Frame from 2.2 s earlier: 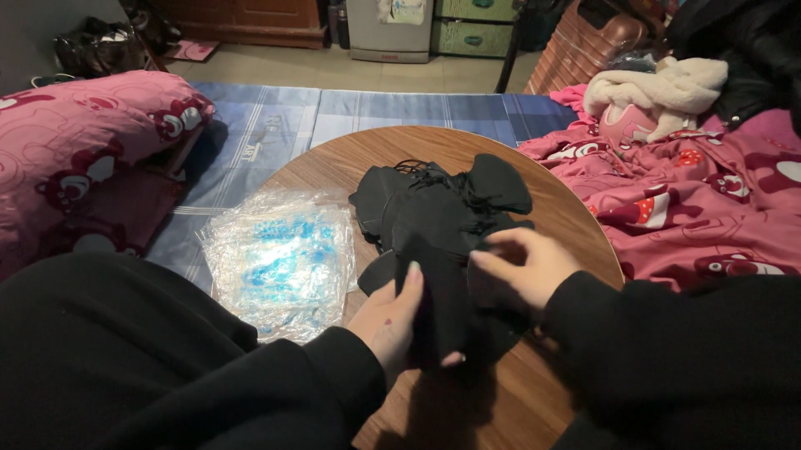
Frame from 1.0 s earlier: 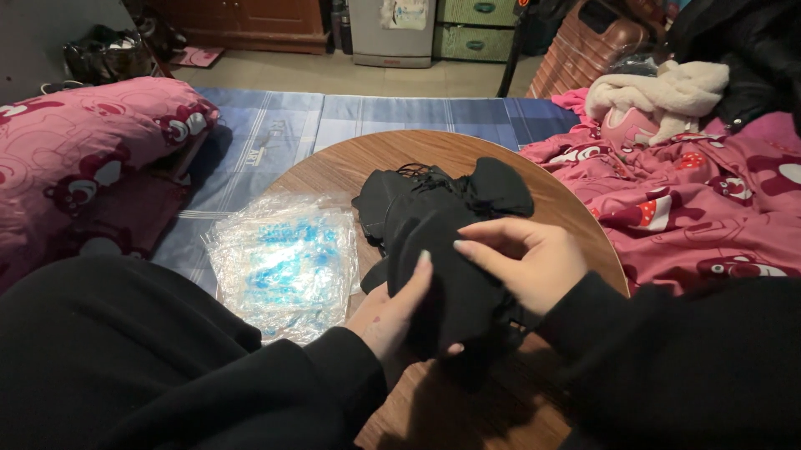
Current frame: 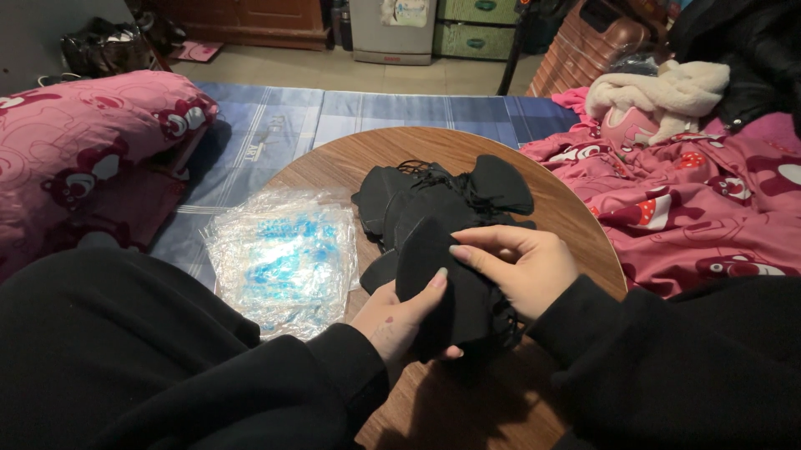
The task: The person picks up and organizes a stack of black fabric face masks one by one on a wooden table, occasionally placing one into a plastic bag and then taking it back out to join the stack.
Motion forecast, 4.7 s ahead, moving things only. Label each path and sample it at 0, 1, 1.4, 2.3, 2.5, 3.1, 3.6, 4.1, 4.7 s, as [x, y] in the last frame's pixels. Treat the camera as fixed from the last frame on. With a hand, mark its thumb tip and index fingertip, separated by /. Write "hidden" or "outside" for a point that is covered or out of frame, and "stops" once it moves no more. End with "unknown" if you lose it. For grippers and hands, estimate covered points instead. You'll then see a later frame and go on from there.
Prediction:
stack of black face masks: [438, 288] [419, 275] [347, 247] [354, 249] [369, 253] [411, 260] [413, 275] [439, 281] [441, 283]
black fabric face mask: hidden hidden [440, 225] [492, 209] [486, 262] [497, 262] [458, 257] [441, 273] [443, 275]
left hand: [458, 274]/[456, 293] [413, 258]/[420, 278] [341, 228]/[350, 253] [346, 228]/[349, 252] [353, 233]/[352, 258] [406, 250]/[410, 261] [421, 233]/[439, 255] [461, 272]/[453, 292] [455, 274]/[450, 300]
right hand: [455, 258]/[457, 239] [445, 273]/[453, 236] [450, 294]/[448, 262] [521, 186]/[536, 180] [505, 256]/[521, 229] [529, 232]/[538, 228] [478, 231]/[486, 214] [455, 250]/[459, 230] [457, 253]/[457, 231]

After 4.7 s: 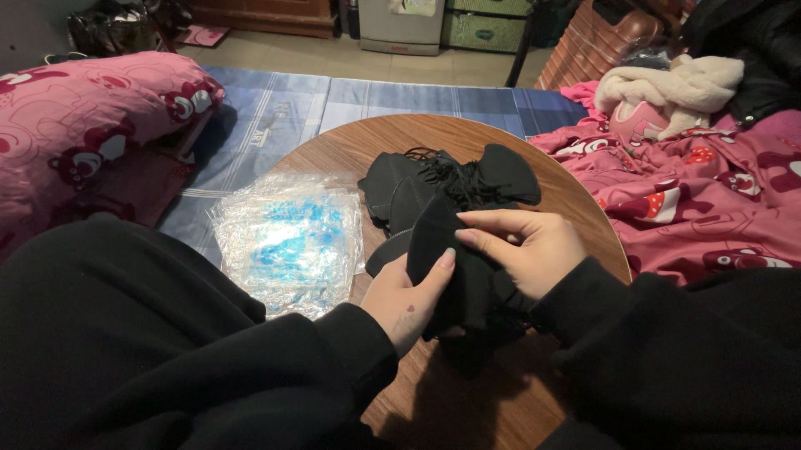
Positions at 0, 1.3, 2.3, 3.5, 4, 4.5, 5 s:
stack of black face masks: [447, 267] [425, 248] [418, 239] [441, 263] [443, 261] [446, 271] [447, 270]
black fabric face mask: hidden [499, 239] [493, 244] [445, 255] hidden hidden hidden
left hand: [461, 259]/[455, 285] [415, 242]/[416, 261] [415, 230]/[416, 247] [475, 249]/[460, 273] [450, 260]/[442, 277] [441, 283]/[436, 270] [439, 280]/[433, 281]
right hand: [463, 238]/[464, 217] [467, 268]/[470, 242] [512, 232]/[530, 214] [460, 231]/[464, 210] [450, 224]/[455, 204] [430, 243]/[446, 214] [426, 255]/[441, 220]

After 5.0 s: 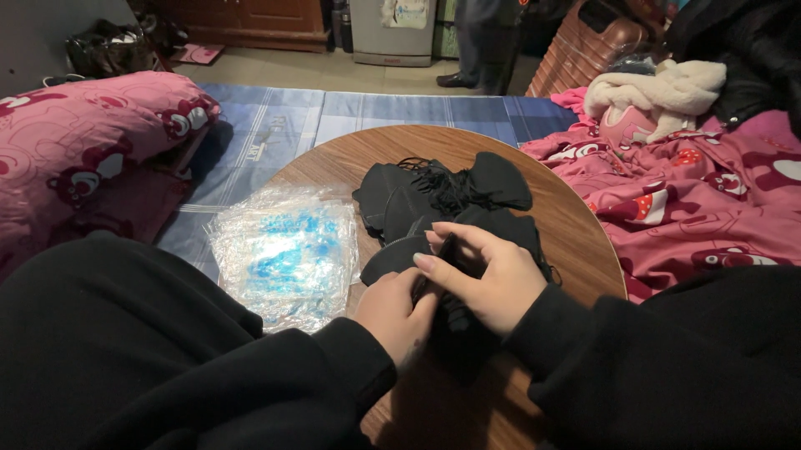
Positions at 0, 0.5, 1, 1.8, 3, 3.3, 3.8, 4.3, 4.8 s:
stack of black face masks: [442, 280] [437, 277] [407, 248] [432, 267] [406, 278] [425, 280] [440, 278] [433, 269] [437, 275]
black fabric face mask: [507, 238] [507, 238] [487, 260] [495, 245] [469, 240] [448, 272] [442, 271] hidden hidden
left hand: [434, 290]/[429, 291] [432, 280]/[424, 293] [390, 220]/[396, 261] [428, 267]/[419, 265] [397, 230]/[424, 260] [438, 236]/[453, 267] [466, 261]/[454, 289] [442, 272]/[436, 295] [438, 281]/[432, 291]
right hand: [420, 265]/[435, 231] [437, 253]/[431, 231] [477, 265]/[472, 240] [484, 279]/[513, 234] [499, 212]/[504, 199] [461, 243]/[462, 223] [461, 250]/[456, 230] [451, 245]/[451, 195] [426, 273]/[415, 236]

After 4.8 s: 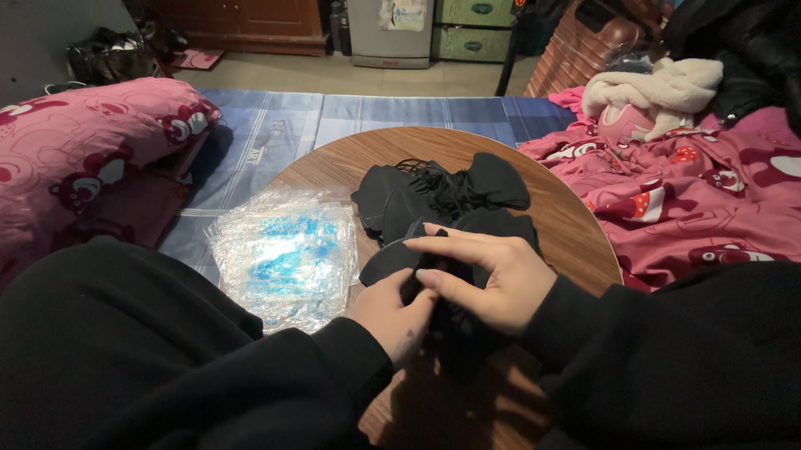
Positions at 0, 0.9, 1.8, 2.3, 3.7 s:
stack of black face masks: [433, 278] [432, 280] [432, 281] [430, 278] [396, 278]
black fabric face mask: [503, 235] [503, 235] [503, 235] hidden [463, 244]
left hand: [434, 284]/[429, 294] [425, 297]/[419, 286] [427, 296]/[420, 297] [395, 236]/[424, 268] [391, 233]/[403, 273]
right hand: [421, 276]/[409, 240] [411, 259]/[420, 222] [411, 261]/[420, 226] [439, 258]/[446, 223] [487, 225]/[494, 206]

